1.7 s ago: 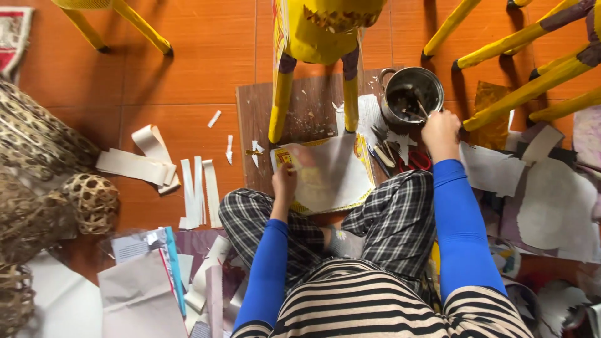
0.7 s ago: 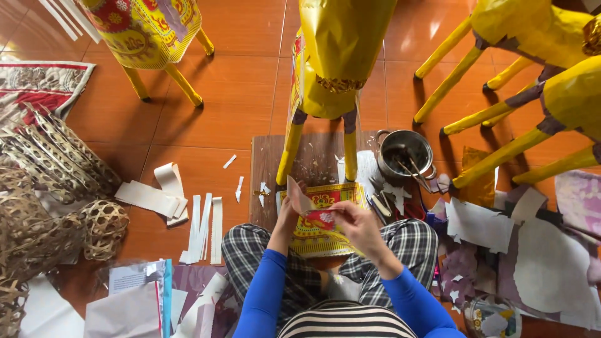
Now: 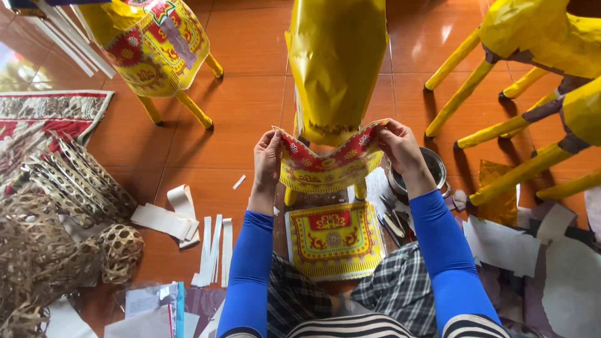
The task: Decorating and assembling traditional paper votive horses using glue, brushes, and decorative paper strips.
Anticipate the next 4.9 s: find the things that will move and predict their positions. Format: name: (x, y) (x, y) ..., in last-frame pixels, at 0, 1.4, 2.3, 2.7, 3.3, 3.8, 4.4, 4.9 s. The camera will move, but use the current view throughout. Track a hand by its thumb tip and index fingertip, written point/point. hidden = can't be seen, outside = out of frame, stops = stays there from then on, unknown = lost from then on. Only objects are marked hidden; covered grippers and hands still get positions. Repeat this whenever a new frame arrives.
red and yellow patterned paper panel: (329, 169) (319, 139) (349, 106) (339, 117) (296, 149) (316, 140) stops
long wooden glue brush: (428, 188) (428, 188) (428, 188) (428, 188) (428, 188) (414, 165) (419, 184) (420, 177)
left hand: (276, 133)/(280, 131) (295, 99)/(291, 87) (280, 101)/(271, 86) (275, 150)/(282, 147) (261, 157)/(271, 154) (271, 203)/(276, 200) (280, 141)/(287, 129) (277, 142)/(282, 124)
right hand: (379, 129)/(373, 126) (360, 97)/(359, 94) (371, 90)/(364, 90) (349, 121)/(349, 97) (354, 160)/(353, 155) (412, 175)/(413, 178) (402, 198)/(403, 194) (406, 190)/(404, 185)

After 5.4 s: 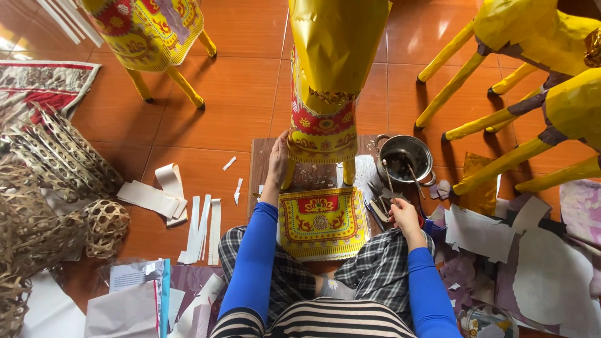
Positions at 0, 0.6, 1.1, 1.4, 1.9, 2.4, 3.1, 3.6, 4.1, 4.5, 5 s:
yellow paper horse: (329, 89) (329, 89) (343, 69) (342, 73) (340, 73) (345, 73) (348, 78) (339, 84) stops
red and yellow patterned paper panel: (323, 134) (323, 134) (336, 127) (336, 129) (337, 125) (343, 127) (347, 126) (328, 133) stops
long wooden glue brush: (390, 182) (424, 113) (418, 66) (411, 73) (415, 27) outside (415, 139) (417, 163) (424, 160) (418, 161) (411, 163)
left hand: (281, 138)/(288, 128) (290, 139)/(285, 117) (338, 58)/(301, 25) (338, 66)/(305, 24) (339, 66)/(297, 19) (353, 67)/(320, 28) (353, 67)/(323, 35) (328, 154)/(311, 122) (285, 196)/(289, 190) (292, 193)/(297, 188) (297, 199)/(303, 191)
right hand: (392, 204)/(390, 199) (431, 154)/(427, 145) (441, 98)/(439, 87) (430, 93)/(432, 88) (434, 66)/(427, 62) (463, 13)/(467, 7) (492, 32)/(489, 40) (423, 176)/(425, 175) (429, 170)/(428, 169) (425, 170)/(424, 172) (415, 173)/(413, 173)

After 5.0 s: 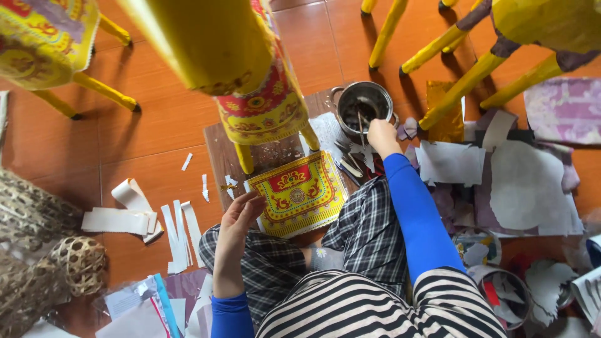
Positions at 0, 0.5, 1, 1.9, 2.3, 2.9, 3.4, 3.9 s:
yellow paper horse: (244, 66) (244, 66) (247, 56) (250, 71) (244, 73) (243, 81) (231, 85) (212, 100)
red and yellow patterned paper panel: (263, 111) (263, 111) (277, 121) (279, 128) (274, 128) (278, 132) (266, 138) (253, 148)
long wooden glue brush: (368, 122) (389, 117) (282, 144) (273, 139) (294, 123) (249, 140) (283, 132) (274, 91)
left hand: (249, 205)/(256, 192) (230, 181)/(250, 164) (192, 106)/(240, 78) (196, 106)/(242, 85) (187, 110)/(236, 90) (185, 114)/(236, 91) (173, 121)/(225, 98) (136, 146)/(195, 118)
right hand: (374, 132)/(373, 132) (402, 144)/(399, 134) (314, 190)/(303, 174) (308, 191)/(292, 180) (314, 176)/(302, 161) (281, 191)/(274, 176) (302, 178)/(288, 168) (302, 121)/(298, 111)

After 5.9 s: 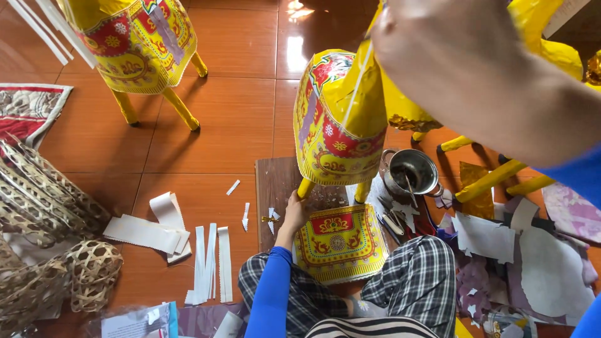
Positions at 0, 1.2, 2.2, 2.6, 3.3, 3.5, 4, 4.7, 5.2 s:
yellow paper horse: (349, 103) (352, 117) stops
blue zigzag-edged paper strip: hidden hidden (445, 241) (445, 241) (437, 210) (438, 214) (459, 218) (396, 215) (439, 188)
left hand: (311, 208)/(309, 197) (288, 230)/(290, 224) (269, 235)/(271, 231) (268, 239)/(267, 234) (268, 240)/(266, 235) (269, 241)/(267, 236) (332, 235)/(332, 227) (382, 216)/(379, 209) (335, 206)/(339, 193)
right hand: (403, 25)/(401, 15) (451, 134)/(444, 131) (470, 248)/(467, 250) (429, 214)/(432, 212) (428, 217)/(431, 215) (429, 224)/(434, 224) (467, 225)/(464, 218) (405, 223)/(400, 202) (510, 168)/(515, 163)

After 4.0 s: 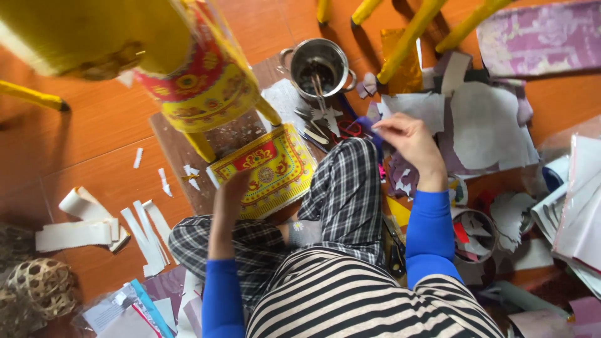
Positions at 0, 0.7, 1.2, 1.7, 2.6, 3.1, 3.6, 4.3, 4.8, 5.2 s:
blue zigzag-edged paper strip: (369, 130) (257, 178) (253, 161) (163, 137) (184, 79) (171, 75) (160, 90) (160, 78) (159, 73) (173, 66)
left hand: (249, 182)/(249, 172) (252, 176)/(250, 167) (159, 206)/(157, 187) outside outside (72, 15)/outside (84, 13)/outside (76, 45)/(80, 15) (61, 37)/outside (57, 37)/outside
right hand: (379, 134)/(375, 127) (284, 173)/(269, 152) (373, 80)/(374, 73) outside outside outside outside outside outside (211, 11)/(192, 14)

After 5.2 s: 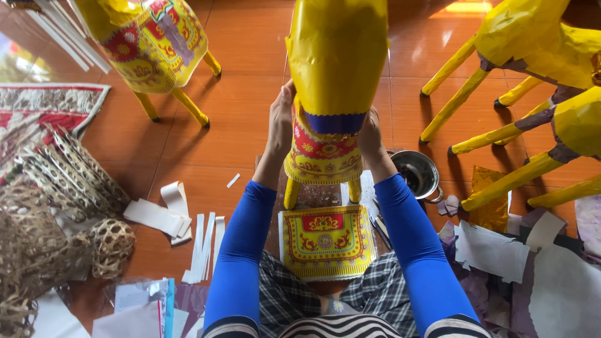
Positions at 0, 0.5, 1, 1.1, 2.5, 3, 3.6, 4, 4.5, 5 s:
blue zigzag-edged paper strip: (334, 123) (341, 114) hidden hidden hidden hidden hidden (305, 107) stops
thin white paper strips: (187, 264) (187, 264) (187, 264) (187, 264) (187, 264) (182, 265) (187, 260) (185, 268) (255, 222) (307, 224)
left hand: (283, 88)/(300, 74) (305, 85)/(299, 67) (275, 130)/(269, 120) (255, 161)/(249, 151) (193, 229)/(191, 230) (198, 231)/(195, 230) (199, 231)/(191, 230) (195, 234)/(188, 236) (266, 214)/(262, 212) (311, 216)/(309, 216)
right hand: (364, 104)/(347, 102) (351, 118)/(349, 115) unknown

